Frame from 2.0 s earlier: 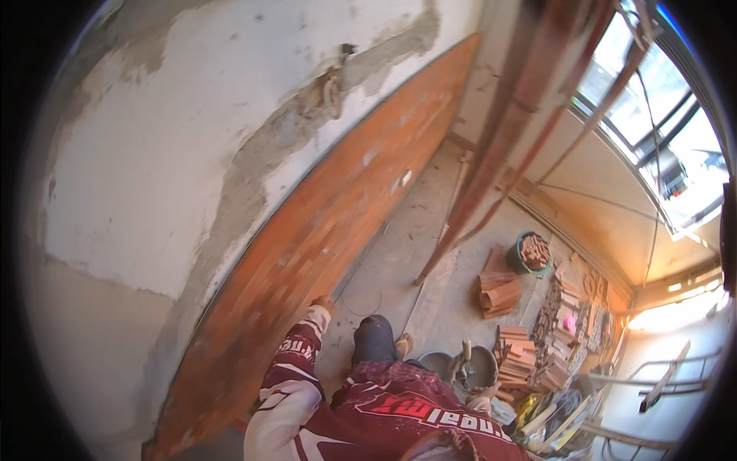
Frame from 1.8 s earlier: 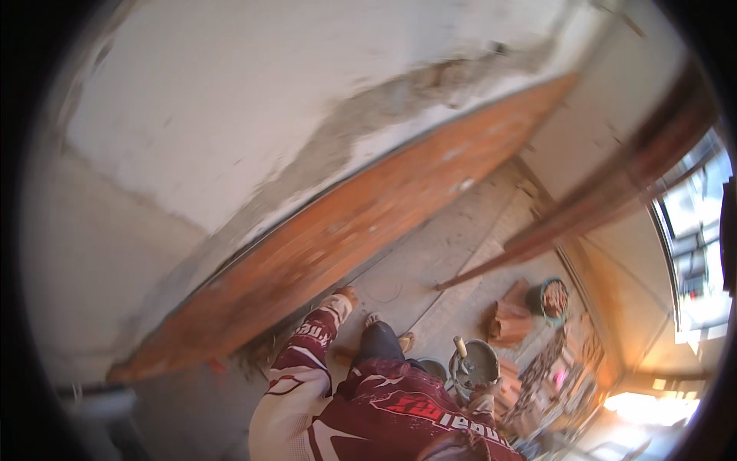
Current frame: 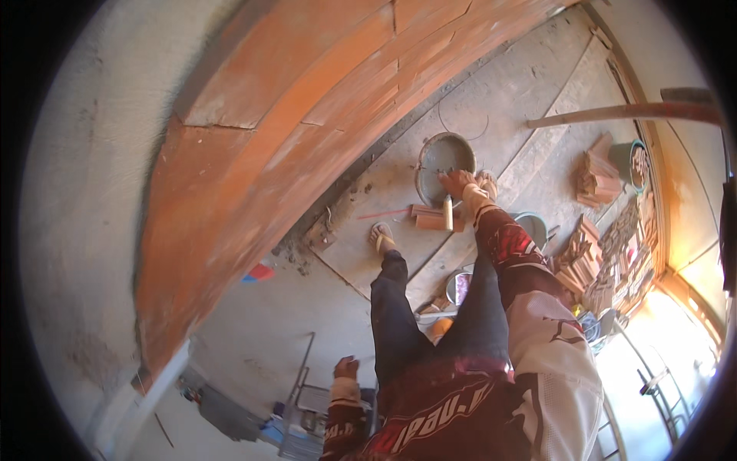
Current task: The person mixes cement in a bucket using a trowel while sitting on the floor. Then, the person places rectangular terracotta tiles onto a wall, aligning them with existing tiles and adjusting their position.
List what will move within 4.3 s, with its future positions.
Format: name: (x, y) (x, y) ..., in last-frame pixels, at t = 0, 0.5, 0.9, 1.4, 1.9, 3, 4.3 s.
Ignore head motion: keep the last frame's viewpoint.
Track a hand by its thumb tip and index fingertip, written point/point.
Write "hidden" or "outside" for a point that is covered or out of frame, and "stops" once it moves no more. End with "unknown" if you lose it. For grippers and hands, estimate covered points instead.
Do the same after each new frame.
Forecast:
bucket of wet cement: (446, 168) (418, 183) (418, 181) (421, 182) (421, 182) (411, 192) (409, 197)
wooden-handled trowel: (447, 201) (434, 216) (436, 204) (429, 201) (444, 196) (434, 211) (427, 200)
left hand: (357, 360)/(355, 358) (318, 357)/(316, 356) (350, 353)/(346, 350) (369, 299)/(359, 287) (379, 223)/(371, 216) (394, 211)/(393, 216) (387, 195)/(386, 196)
right hand: (440, 176)/(448, 180) (421, 198)/(428, 200) (438, 167)/(445, 160) (427, 223)/(435, 215) (441, 209)/(445, 204) (436, 225)/(438, 220) (435, 207)/(435, 205)

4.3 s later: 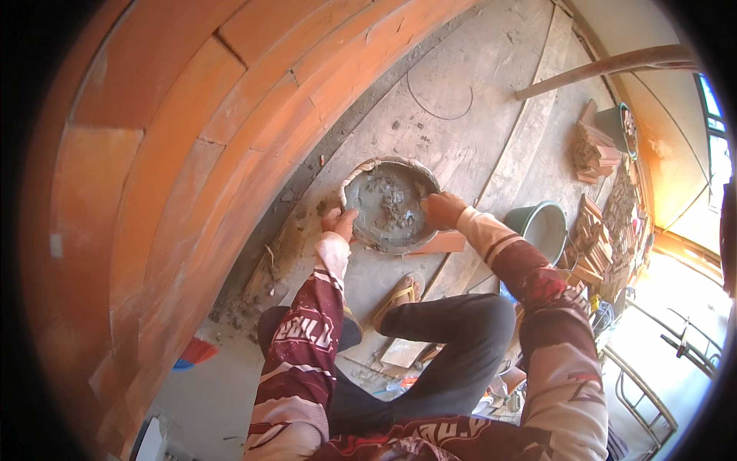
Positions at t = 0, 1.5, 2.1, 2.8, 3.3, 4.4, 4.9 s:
bucket of wet cement: (391, 205) (400, 221) (395, 219) (398, 210) (400, 217) (400, 218) (405, 212)
wooden-handled trowel: (421, 205) (422, 246) (398, 254) (388, 233) (413, 238) (429, 257) (407, 222)
left hand: (353, 210)/(351, 214) (378, 215)/(363, 205) (357, 213)/(348, 205) (345, 213)/(343, 206) (361, 213)/(353, 207) (374, 207)/(360, 202) (380, 205)/(365, 198)
right hand: (431, 216)/(430, 214) (431, 250)/(438, 258) (404, 263)/(405, 269) (392, 241)/(378, 236) (432, 244)/(409, 236) (447, 261)/(447, 251) (413, 227)/(417, 224)

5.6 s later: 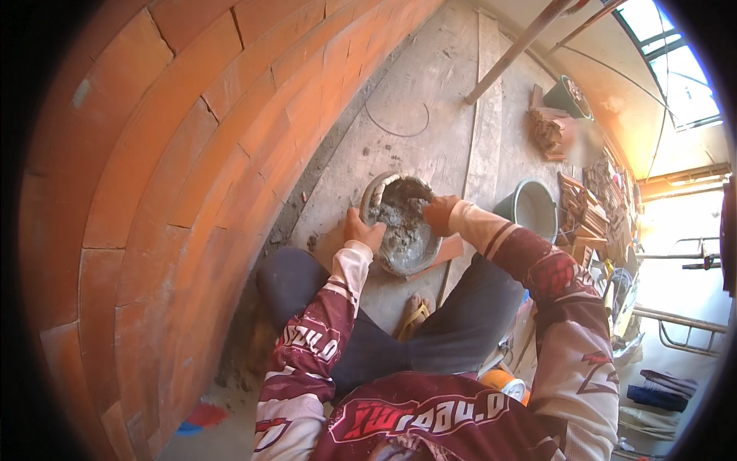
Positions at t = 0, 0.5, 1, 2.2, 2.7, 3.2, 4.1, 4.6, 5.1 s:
wooden-handled trowel: (423, 207) (411, 251) (395, 243) (407, 235) (415, 223) (425, 203) (402, 252) (403, 232) (438, 243)
left hand: (377, 225)/(360, 215) (372, 227)/(357, 218) (357, 231)/(348, 225) (382, 222)/(361, 214) (381, 223)/(359, 215) (381, 225)/(361, 215) (364, 229)/(351, 217) (360, 228)/(351, 224) (375, 226)/(357, 218)
right hand: (433, 224)/(437, 222) (423, 256)/(428, 263) (410, 251)/(400, 253) (424, 253)/(417, 244) (436, 238)/(430, 230) (441, 218)/(441, 213) (416, 259)/(409, 260) (424, 242)/(404, 239) (457, 256)/(449, 252)

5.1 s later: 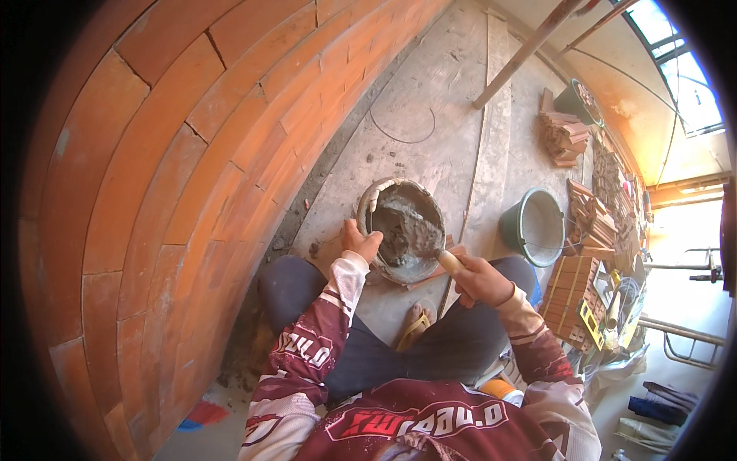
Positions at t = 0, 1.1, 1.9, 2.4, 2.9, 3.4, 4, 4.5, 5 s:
wooden-handled trowel: (439, 254) (425, 235) (423, 256) (406, 259) (397, 247) (430, 246) (422, 247) (430, 234) (396, 234)
left hand: (377, 233)/(360, 224) (379, 234)/(358, 225) (383, 236)/(364, 224) (369, 238)/(357, 228) (363, 238)/(354, 232) (371, 236)/(359, 230) stops
right hand: (457, 268)/(450, 264) (443, 243)/(442, 238) (430, 262)/(440, 267) (418, 267)/(415, 274) (416, 254)/(397, 256) (454, 257)/(431, 257) (434, 268)/(427, 251) (449, 250)/(449, 242) (405, 246)/(405, 241)

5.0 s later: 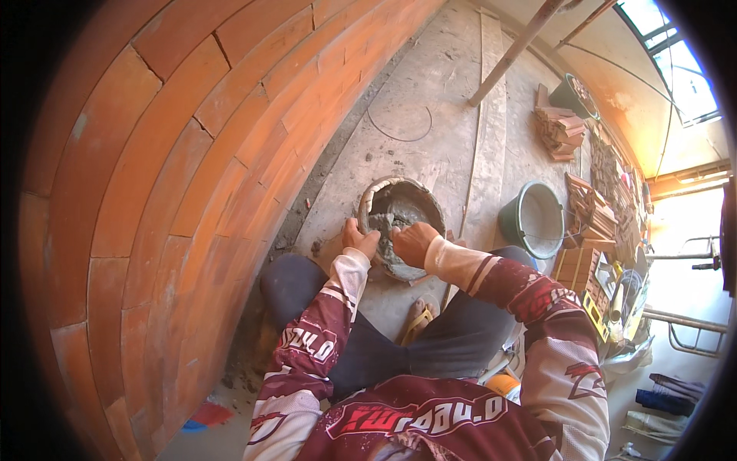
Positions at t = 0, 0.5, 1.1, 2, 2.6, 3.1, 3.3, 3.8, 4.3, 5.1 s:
wooden-handled trowel: (394, 230) (430, 210) (414, 258) (408, 241) (437, 250) (432, 235) (410, 235) (432, 211) (425, 249) (400, 243)
right hand: (403, 242)/(403, 237) (445, 221)/(445, 219) (425, 262)/(435, 270) (427, 251)/(407, 249) (451, 268)/(446, 251) (452, 251)/(448, 240) (426, 247)/(423, 238) (449, 226)/(448, 222) (433, 253)/(438, 258) (418, 255)/(402, 253)

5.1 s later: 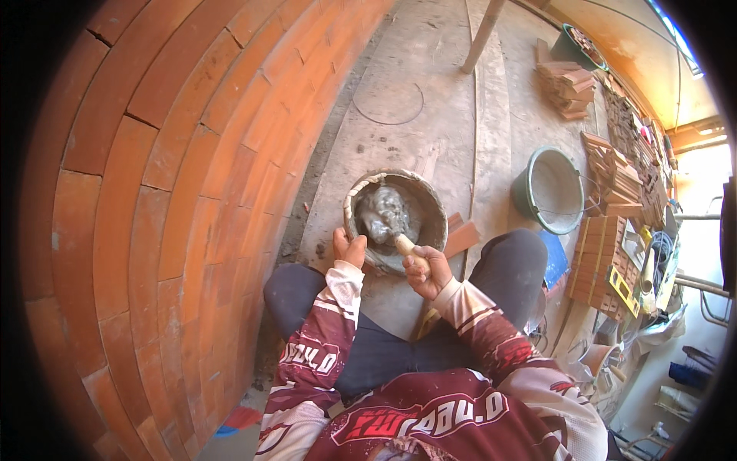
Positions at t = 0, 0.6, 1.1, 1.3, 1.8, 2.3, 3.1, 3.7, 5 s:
wooden-handled trowel: (398, 239) (444, 246) (413, 231) (427, 231) (424, 233) (408, 241) (410, 249) (397, 238) (422, 241)
left hand: (361, 237)/(354, 233) (372, 233)/(359, 230) (378, 228)/(362, 223) (373, 232)/(359, 231) (370, 230)/(359, 230) (375, 231)/(361, 228) (378, 231)/(363, 224) (367, 235)/(359, 231) (377, 233)/(363, 228)
right hand: (418, 249)/(402, 248) (465, 266)/(455, 254) (431, 247)/(428, 235) (446, 250)/(438, 235) (442, 244)/(440, 233) (435, 244)/(432, 237) (424, 257)/(434, 258) (417, 244)/(402, 250) (447, 257)/(437, 243)

